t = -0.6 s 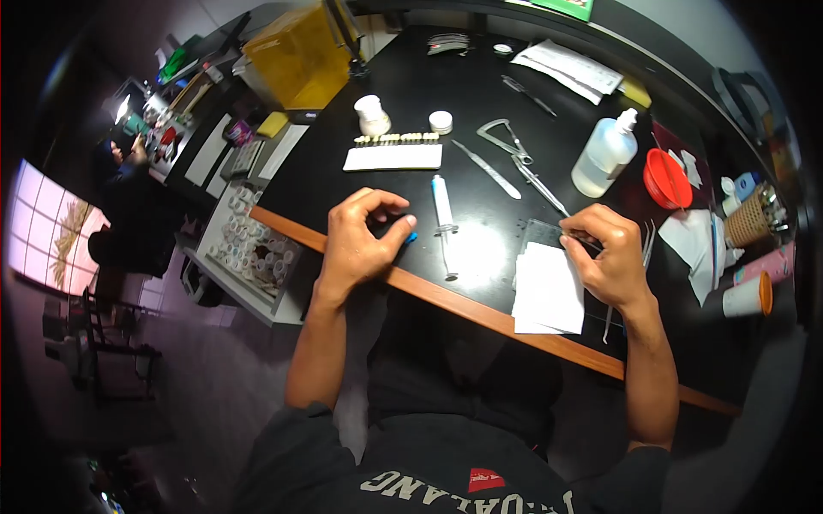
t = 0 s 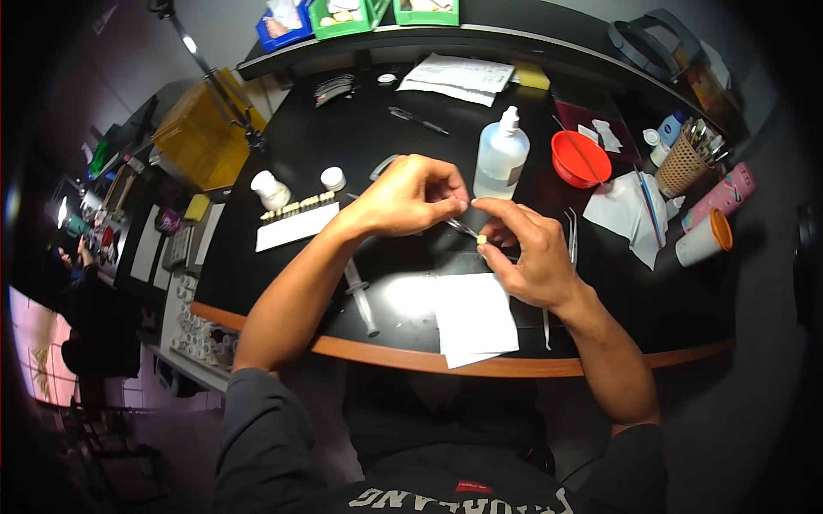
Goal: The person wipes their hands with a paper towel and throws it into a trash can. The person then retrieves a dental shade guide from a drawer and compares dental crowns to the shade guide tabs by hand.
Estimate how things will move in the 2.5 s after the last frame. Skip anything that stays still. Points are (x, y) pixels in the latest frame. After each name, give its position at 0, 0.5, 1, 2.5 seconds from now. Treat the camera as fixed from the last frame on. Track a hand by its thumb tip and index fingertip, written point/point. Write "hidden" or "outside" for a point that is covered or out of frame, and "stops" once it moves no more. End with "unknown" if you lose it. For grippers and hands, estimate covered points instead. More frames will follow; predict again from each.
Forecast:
small ivory dental crown: (481, 239) (475, 242) (473, 243) (459, 255)
left hand: (462, 208)/(457, 207) (464, 242)/(453, 232) (460, 243)/(459, 235) (428, 181)/(424, 180)
right hand: (487, 247)/(478, 205) (481, 250)/(478, 222) (477, 252)/(475, 225) (457, 265)/(460, 250)

